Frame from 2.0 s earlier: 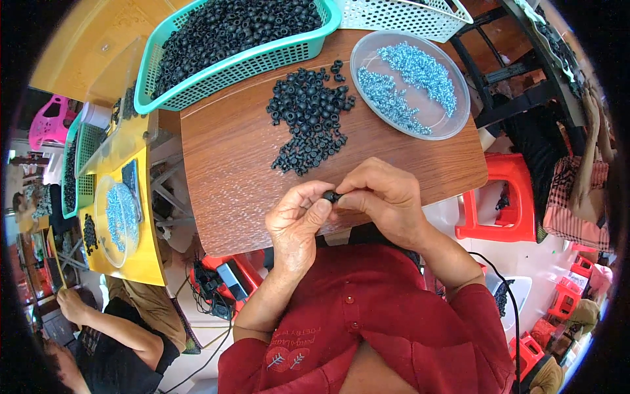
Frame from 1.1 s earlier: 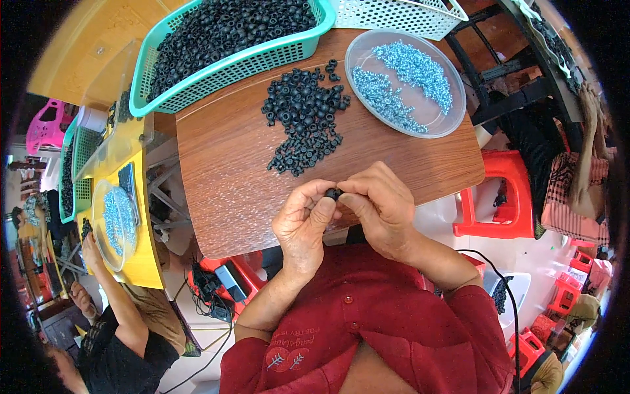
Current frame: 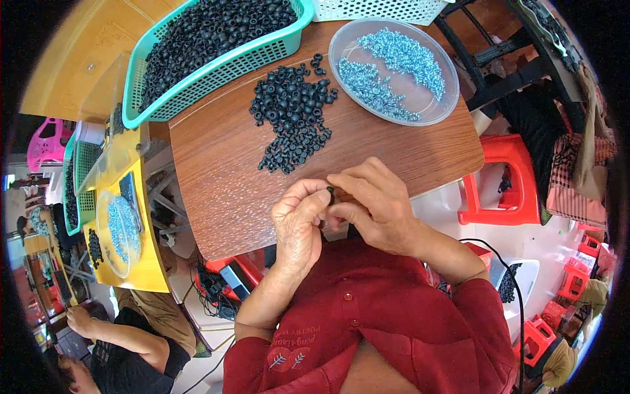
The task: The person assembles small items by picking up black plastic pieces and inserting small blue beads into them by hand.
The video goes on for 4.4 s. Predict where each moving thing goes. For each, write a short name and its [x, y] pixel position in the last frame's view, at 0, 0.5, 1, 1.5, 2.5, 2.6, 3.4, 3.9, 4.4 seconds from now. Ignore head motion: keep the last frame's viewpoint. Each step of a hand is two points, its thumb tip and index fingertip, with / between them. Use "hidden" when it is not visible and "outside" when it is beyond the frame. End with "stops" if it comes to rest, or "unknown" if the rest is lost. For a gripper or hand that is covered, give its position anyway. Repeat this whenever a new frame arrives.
round black plastic piece: hidden hidden hidden hidden hidden hidden [270, 138] [289, 159] [297, 169]
left hand: [324, 194]/[327, 191] [326, 191]/[336, 189] [330, 199]/[337, 195] [330, 192]/[337, 192] [246, 132]/[254, 114] [247, 134]/[254, 119] [272, 146]/[264, 130] [291, 166]/[283, 153] [304, 174]/[291, 165]
right hand: [341, 206]/[335, 182] [341, 199]/[344, 173] [344, 210]/[345, 190] [341, 201]/[344, 177] outside [400, 4]/outside [324, 139]/[318, 123] [302, 167]/[298, 154] [310, 169]/[310, 162]

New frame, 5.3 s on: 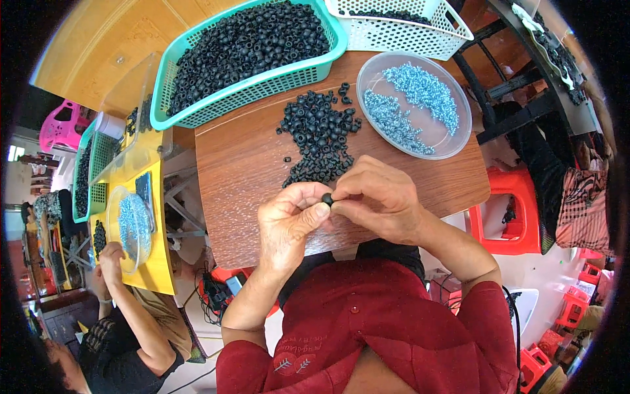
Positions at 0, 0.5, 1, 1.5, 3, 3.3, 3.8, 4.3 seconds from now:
round black plastic piece: [327, 199] [321, 195] [324, 199] [330, 209] [326, 183] [339, 199] [362, 207] [367, 205]
left hand: [328, 207]/[327, 194] [321, 201]/[321, 188] [326, 206]/[320, 193] [330, 216]/[326, 201] [314, 183]/[328, 180] [332, 202]/[341, 193] [355, 209]/[363, 205] [360, 205]/[368, 203]
right hand: [340, 208]/[339, 197] [338, 208]/[338, 189] [336, 207]/[337, 195] [339, 212]/[342, 205] [365, 142]/[361, 130] [431, 109]/[430, 101] [423, 138]/[421, 130] [439, 123]/[437, 120]

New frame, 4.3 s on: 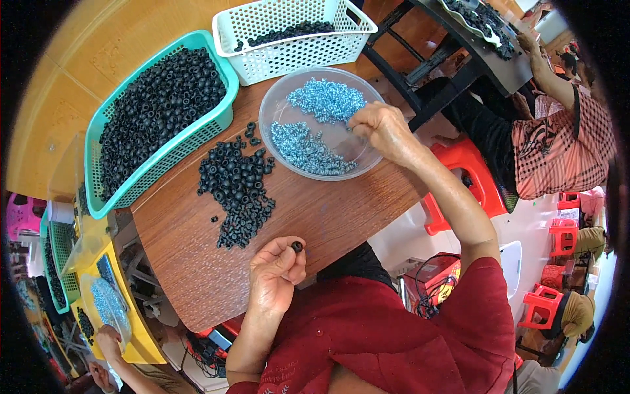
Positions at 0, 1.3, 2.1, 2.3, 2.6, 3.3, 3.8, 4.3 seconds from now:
round black plastic piece: [296, 246] [297, 246] [273, 252] [275, 256] [278, 259] [248, 242] [248, 245] [262, 254]
left hand: [289, 249]/[298, 243] [290, 249]/[297, 241] [266, 258]/[269, 246] [272, 263]/[271, 249] [275, 268]/[274, 253] [242, 248]/[254, 237] [241, 253]/[251, 236] [261, 262]/[257, 247]
right hand: [355, 134]/[352, 131] [339, 142]/[341, 138] [285, 255]/[279, 246] [285, 258]/[279, 250] [286, 264]/[288, 252] [276, 268]/[266, 261] [275, 258]/[265, 250] [279, 255]/[270, 245]

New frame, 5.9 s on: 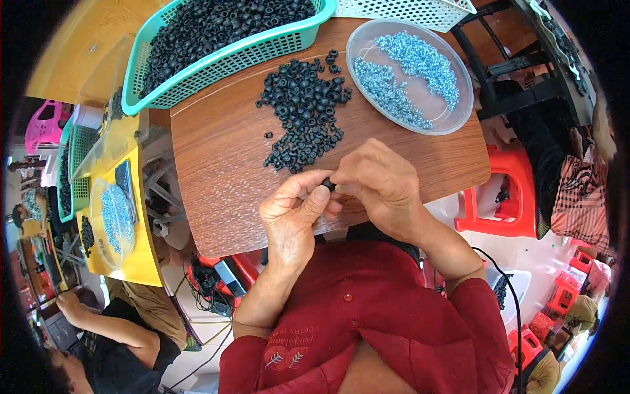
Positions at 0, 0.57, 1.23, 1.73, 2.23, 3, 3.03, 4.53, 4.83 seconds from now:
round black plastic piece: [328, 184] [333, 183] [339, 182] [336, 186] [385, 98] hidden hidden hidden hidden
left hand: [325, 192]/[324, 174] [329, 188]/[333, 180] [318, 180]/[330, 174] [325, 186]/[334, 184] [334, 182]/[343, 171] [262, 130]/[259, 108] [268, 127]/[264, 106] [285, 163]/[296, 149] [293, 171]/[299, 158]
right hand: [344, 188]/[343, 181] [346, 193]/[332, 179] [337, 194]/[339, 166] [337, 195]/[338, 177] [381, 110]/[389, 85] [401, 52]/[397, 39] [399, 55]/[395, 43] [313, 159]/[304, 148] [310, 144]/[309, 133]

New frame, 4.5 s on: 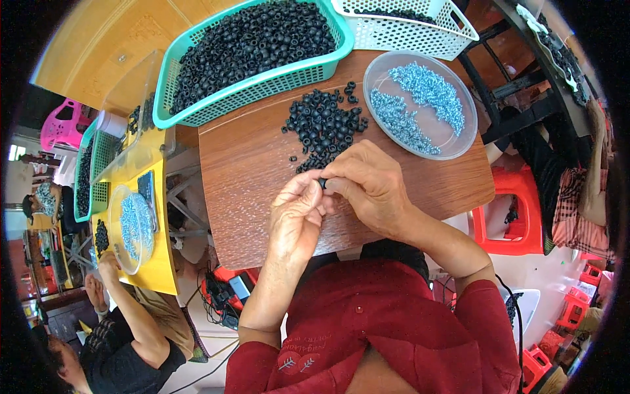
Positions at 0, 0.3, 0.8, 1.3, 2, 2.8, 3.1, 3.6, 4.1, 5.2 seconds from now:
round black plastic piece: [322, 183] [323, 193] [346, 219] [343, 232] [351, 211] [360, 213] [357, 215] [357, 214] [359, 216] [347, 209]
left hand: [311, 188]/[319, 175] [317, 194]/[322, 184] [343, 223]/[348, 215] [340, 238]/[343, 227] [348, 215]/[350, 210] [358, 216]/[358, 210] [356, 217]/[355, 212] [356, 216]/[354, 212] [357, 218]/[354, 213] [341, 214]/[345, 204]
right hand: [336, 185]/[329, 176] [334, 172]/[333, 162] [343, 105]/[341, 98] [295, 165]/[291, 158] [374, 178]/[375, 175] [427, 144]/[426, 140] [429, 142]/[427, 136] [442, 137]/[438, 132] [456, 130]/[455, 123] [426, 153]/[423, 146]

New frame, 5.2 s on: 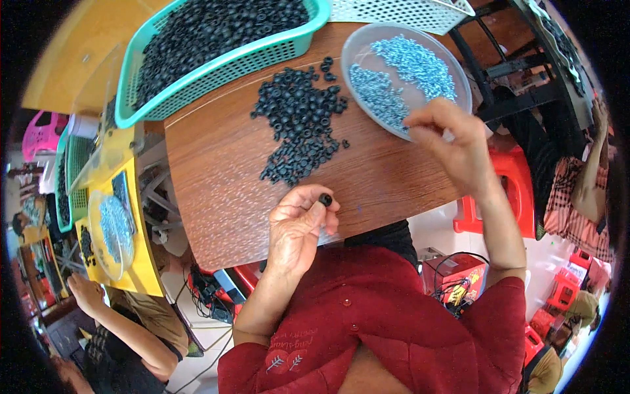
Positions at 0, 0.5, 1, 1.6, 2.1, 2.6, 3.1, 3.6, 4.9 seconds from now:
round black plastic piece: [325, 200] [280, 222] [268, 235] [316, 254] [320, 255] [310, 230] [294, 211] [300, 207] [314, 203]
small black plastic ring: [345, 144] [345, 144] [345, 144] [345, 144] [345, 144] [356, 155] [297, 213] [305, 204] hidden
left hand: [318, 207]/[323, 194] [280, 227]/[279, 210] [273, 238]/[271, 223] [314, 261]/[315, 246] [318, 261]/[321, 247] [304, 237]/[308, 221] [291, 215]/[294, 202] [297, 212]/[295, 197] [306, 203]/[306, 195]
right hand: [416, 135]/[412, 127] [291, 228]/[280, 218] [281, 239]/[263, 235] [318, 259]/[326, 247] [362, 161]/[363, 152] [365, 162]/[360, 157] [306, 218]/[306, 209] [313, 210]/[309, 201] [321, 216]/[317, 192]

